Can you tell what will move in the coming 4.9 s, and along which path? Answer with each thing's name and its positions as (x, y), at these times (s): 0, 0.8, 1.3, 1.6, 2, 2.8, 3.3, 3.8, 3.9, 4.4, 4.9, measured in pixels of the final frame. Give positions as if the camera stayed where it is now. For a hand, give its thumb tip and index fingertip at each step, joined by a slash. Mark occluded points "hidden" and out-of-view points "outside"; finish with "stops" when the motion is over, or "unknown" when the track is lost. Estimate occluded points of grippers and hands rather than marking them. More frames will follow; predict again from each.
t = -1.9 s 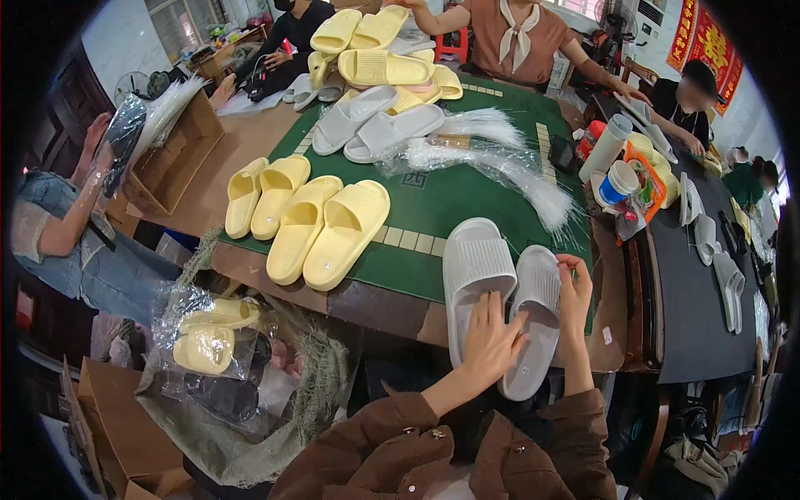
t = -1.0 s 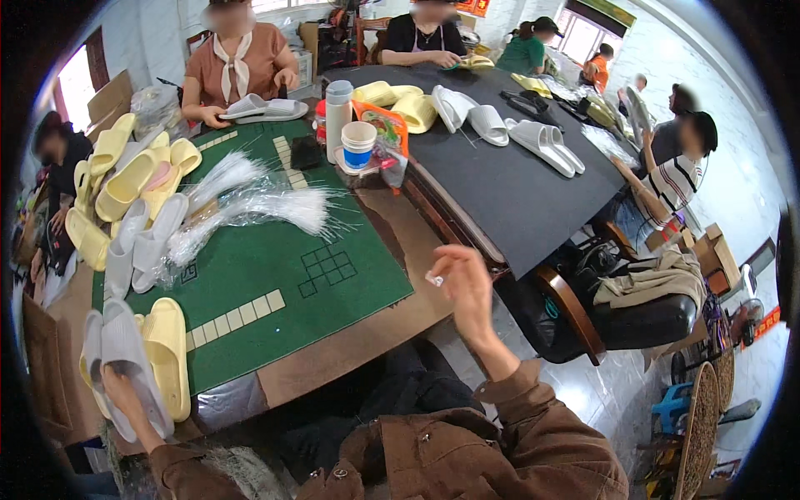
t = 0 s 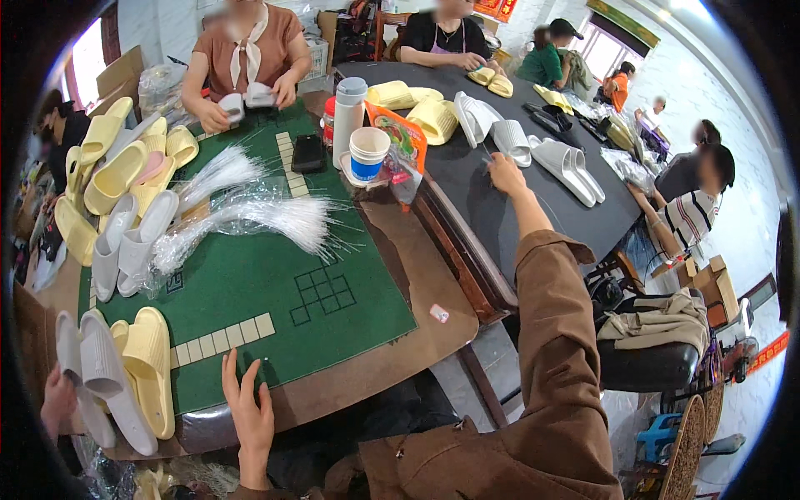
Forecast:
pair of light gray slippers: (492, 129) (351, 334) (327, 322) (323, 327) (294, 352) (300, 363) stops
thin clear plastic tag fastener: hidden hidden hidden hidden hidden (344, 301) (303, 261) (264, 279) (266, 266) (275, 278) (277, 271)
left hand: (257, 388)/(256, 364) (304, 381)/(263, 341) (343, 372)/(306, 338) (304, 372)/(286, 330) (239, 360)/(236, 320) (256, 345)/(241, 318) (288, 290)/(287, 284) (256, 275)/(258, 278) (253, 277)/(254, 279) (261, 282)/(263, 282) (264, 283)/(266, 286)
right hand: (488, 164)/(494, 153) (257, 314)/(248, 298) (353, 276)/(346, 248) (350, 278)/(354, 263) (336, 340)/(345, 326) (321, 276)/(273, 313) (305, 268)/(315, 259) (271, 279)/(271, 271) (273, 282)/(273, 275) (281, 276)/(284, 274) (279, 277)/(281, 274)

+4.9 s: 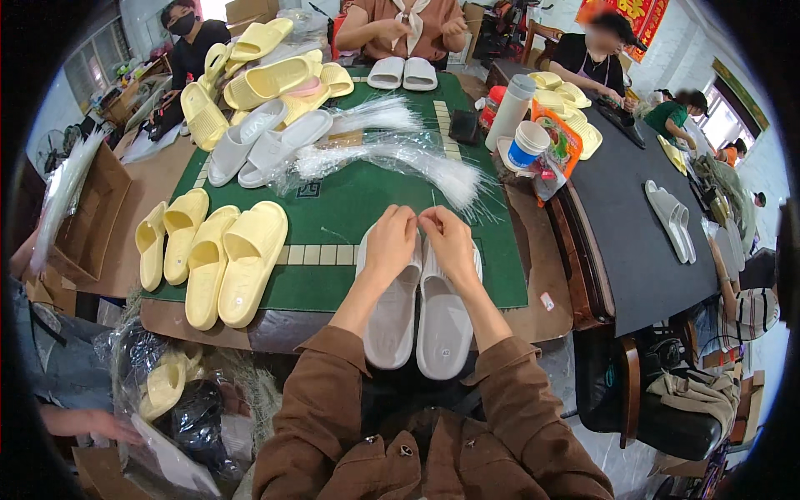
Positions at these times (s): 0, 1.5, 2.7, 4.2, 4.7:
pair of light gray slippers: (671, 219) (671, 219) (671, 219) (671, 219) (655, 208)
left hand: (409, 218)/(409, 222) (407, 219)/(405, 215) (399, 209)/(402, 207) (416, 254)/(414, 237) (410, 264)/(413, 245)
right hand: (426, 219)/(427, 216) (429, 228)/(427, 224) (430, 223)/(427, 217) (669, 251)/(671, 248) (658, 220)/(660, 216)

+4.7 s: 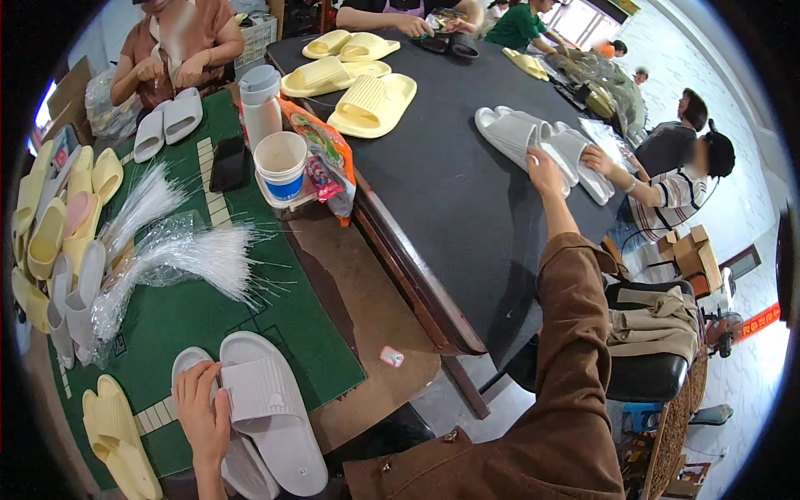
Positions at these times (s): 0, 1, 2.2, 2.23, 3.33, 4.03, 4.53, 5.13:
pair of light gray slippers: (252, 419) (247, 426) (242, 425) (244, 426) (194, 458) (99, 454) hidden hidden
pair of light gray slippers: (519, 141) (491, 228) (474, 211) (479, 212) (288, 387) (252, 393) (241, 396) (241, 422)
left hand: (222, 394)/(215, 370) (219, 392)/(208, 366) (297, 434)/(260, 409) (299, 432)/(262, 408) (240, 444)/(210, 423) (105, 455)/(95, 441) (136, 431)/(117, 412) (214, 422)/(194, 397)
right hand: (527, 154)/(528, 146) (499, 256)/(499, 254) (504, 202)/(500, 193) (509, 199)/(508, 192) (295, 372)/(325, 364) (240, 390)/(265, 380) (237, 401)/(250, 390) (225, 419)/(198, 394)

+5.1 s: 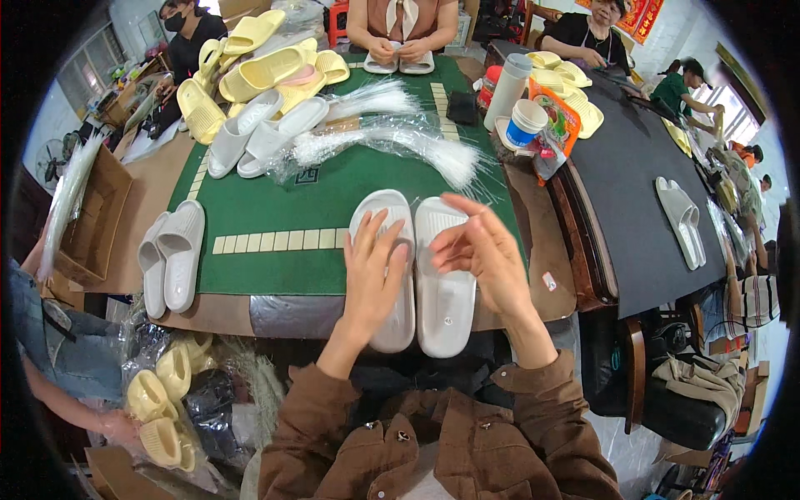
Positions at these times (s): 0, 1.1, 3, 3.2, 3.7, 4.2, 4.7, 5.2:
left hand: (399, 254)/(401, 224) (384, 304)/(377, 286) (439, 290)/(409, 263) (440, 283)/(408, 256) (426, 279)/(406, 261) (426, 271)/(407, 264) (430, 272)/(409, 265) (396, 209)/(391, 187)
right hand: (475, 218)/(443, 203) (464, 299)/(461, 279) (431, 261)/(428, 274) (430, 261)/(424, 277) (428, 297)/(427, 277) (404, 200)/(404, 192) (395, 191)/(398, 188) (409, 191)/(405, 188)

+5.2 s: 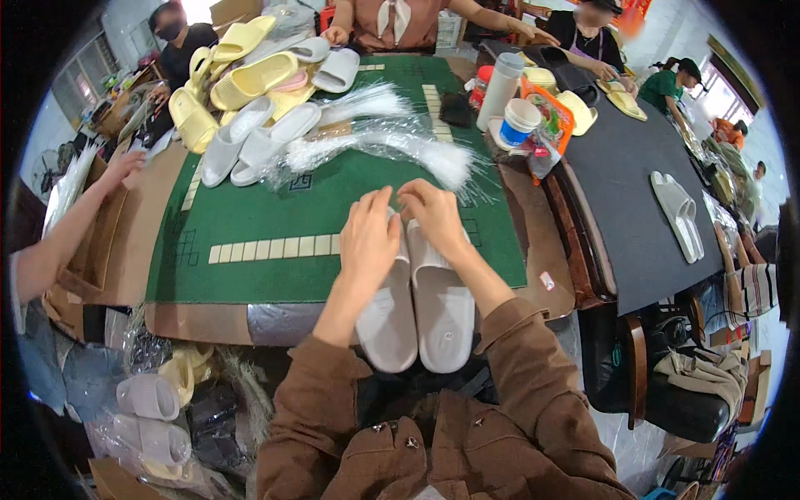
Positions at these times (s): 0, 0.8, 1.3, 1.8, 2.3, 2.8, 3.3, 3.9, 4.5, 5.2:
pair of light gray slippers: (412, 290) (423, 285) (468, 270) (431, 258) (438, 258) (405, 275) (382, 279) (364, 284) (211, 279) (173, 277)
pair of light gray slippers: (678, 214) (678, 214) (678, 214) (674, 213) (647, 218) (644, 216) (633, 217) (639, 224) (531, 291) (445, 268)
left hand: (394, 214)/(388, 192) (397, 216)/(398, 201) (435, 253)/(429, 224) (418, 296)/(432, 255) (405, 282)/(426, 256) (376, 274)/(393, 241) (393, 337)/(383, 294) (417, 299)/(388, 266) (217, 285)/(213, 269) (186, 290)/(188, 273)
right hand: (406, 195)/(402, 192) (507, 137)/(504, 137) (681, 236)/(679, 239) (670, 216)/(676, 220) (636, 240)/(640, 242) (642, 240)/(643, 242) (650, 213)/(651, 208) (652, 219)/(650, 207) (550, 292)/(550, 272) (443, 258)/(458, 255)

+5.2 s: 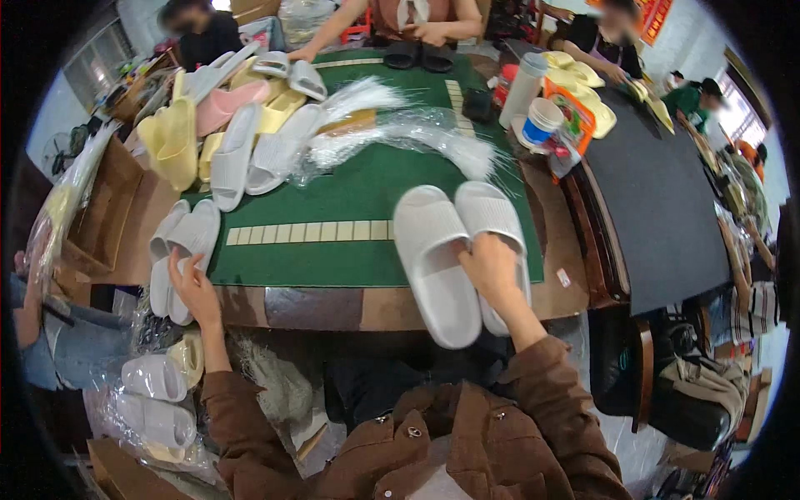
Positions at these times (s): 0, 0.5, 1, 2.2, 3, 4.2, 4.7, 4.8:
pair of light gray slippers: (461, 260) (424, 259) (437, 275) stops
left hand: (195, 272)/(199, 254) (432, 234)/(429, 206) (450, 258)/(441, 216) (418, 194)/(415, 191) (419, 194)/(417, 196) stops
right hand: (460, 250)/(475, 248) (472, 261)/(458, 250) (508, 174)/(483, 157) (436, 191)/(439, 191) (449, 191)/(448, 191) (436, 196)/(437, 193) (455, 188)/(449, 182) (440, 195)/(440, 185)

